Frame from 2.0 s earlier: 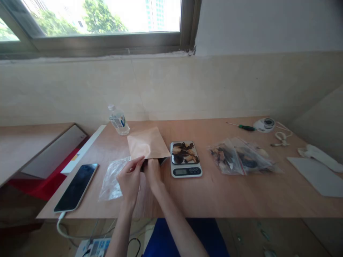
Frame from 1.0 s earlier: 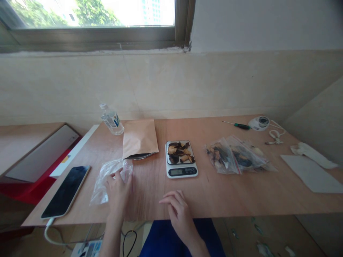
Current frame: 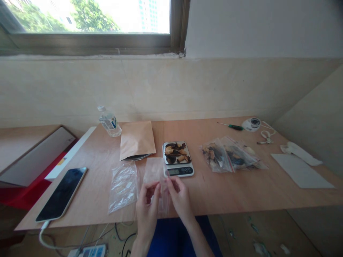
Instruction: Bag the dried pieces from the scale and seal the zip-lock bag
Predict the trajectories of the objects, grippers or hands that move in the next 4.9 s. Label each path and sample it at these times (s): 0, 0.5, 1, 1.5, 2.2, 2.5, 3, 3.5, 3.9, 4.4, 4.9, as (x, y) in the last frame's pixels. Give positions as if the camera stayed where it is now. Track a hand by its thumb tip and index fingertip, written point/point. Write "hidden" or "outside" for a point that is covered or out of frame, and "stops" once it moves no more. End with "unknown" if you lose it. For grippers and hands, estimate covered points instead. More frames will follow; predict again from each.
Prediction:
clear zip-lock bag: (155, 181) (153, 175) (155, 177) (157, 176) (159, 175) (155, 176) (153, 176) (152, 178) (152, 179) (154, 179) (156, 178)
handful of brown dried pieces: (182, 157) (182, 157) (184, 156) (186, 155) (169, 154) (156, 168) (152, 174) (151, 176) (153, 178) (155, 178) (156, 176)
dark curved dried piece: (171, 159) (171, 159) (171, 159) (171, 159) (171, 159) (171, 159) (171, 159) (171, 159) (171, 159) (173, 160) (159, 162)
left hand: (158, 187)/(156, 184) (147, 171)/(146, 171) (149, 170)/(149, 173) (151, 169)/(150, 171) (153, 166)/(153, 169) (148, 166)/(148, 170) (145, 168)/(145, 172) (146, 169)/(145, 173) (143, 169)/(143, 172) (146, 168)/(146, 171) (149, 168)/(148, 171)
right hand: (169, 178)/(167, 183) (181, 158)/(183, 149) (182, 157)/(181, 150) (183, 158)/(183, 151) (167, 156)/(164, 151) (152, 164)/(148, 158) (169, 193)/(165, 182) (167, 174)/(164, 169) (172, 161)/(167, 156) (174, 158)/(172, 155) (163, 159)/(162, 155)

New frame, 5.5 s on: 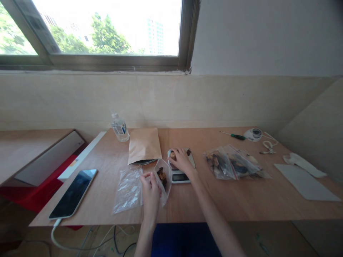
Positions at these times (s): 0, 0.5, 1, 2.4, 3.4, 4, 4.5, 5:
clear zip-lock bag: (162, 181) (163, 181) (163, 180) (164, 178) (162, 184) (180, 188) (183, 186) (183, 188)
tan dried piece: (173, 155) (174, 154) (168, 154) (166, 175) hidden hidden hidden hidden
left hand: (153, 171)/(152, 175) (155, 170)/(153, 174) (155, 170)/(154, 174) (154, 168)/(153, 172) (151, 174)/(151, 175) (164, 177)/(164, 176) (165, 177)/(166, 177) (166, 178)/(167, 177)
right hand: (169, 157)/(169, 149) (174, 155)/(171, 152) (166, 155)/(165, 150) (184, 149)/(183, 147) (173, 182)/(171, 175) (198, 177)/(192, 176) (202, 176)/(198, 174) (203, 177)/(200, 177)

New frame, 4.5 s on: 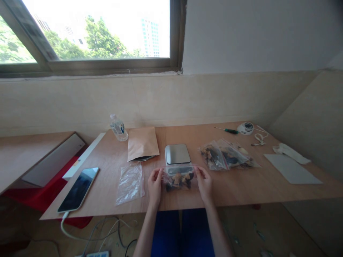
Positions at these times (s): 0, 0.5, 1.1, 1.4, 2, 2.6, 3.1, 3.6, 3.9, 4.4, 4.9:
left hand: (163, 171)/(164, 171) (163, 171)/(164, 171) (167, 172)/(168, 172) (167, 172)/(167, 172) (170, 172)/(171, 171) (170, 172)/(169, 172) (173, 172)/(173, 171) (174, 173)/(173, 172) (176, 174)/(176, 173) stops
right hand: (196, 169)/(194, 168) (197, 170)/(195, 169) (196, 169)/(193, 168) (195, 169)/(194, 168) (196, 169)/(194, 166) (195, 170)/(194, 169) (192, 171)/(191, 169) (195, 173)/(193, 171) (191, 174)/(189, 173) (189, 173)/(188, 173) (185, 175)/(184, 175)

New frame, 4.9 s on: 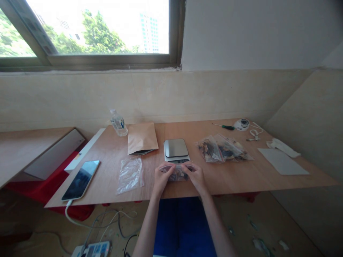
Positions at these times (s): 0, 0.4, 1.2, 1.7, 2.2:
clear zip-lock bag: (179, 172) (178, 173) (178, 170) (202, 150) (199, 148)
left hand: (175, 167)/(175, 167) (177, 169)/(177, 169) (170, 159)/(175, 166) (147, 149)/(150, 147) (135, 155)/(138, 149)
right hand: (183, 166)/(182, 166) (181, 168)/(180, 169) (187, 161)/(180, 164) (214, 143)/(215, 139) (194, 155)/(193, 149)

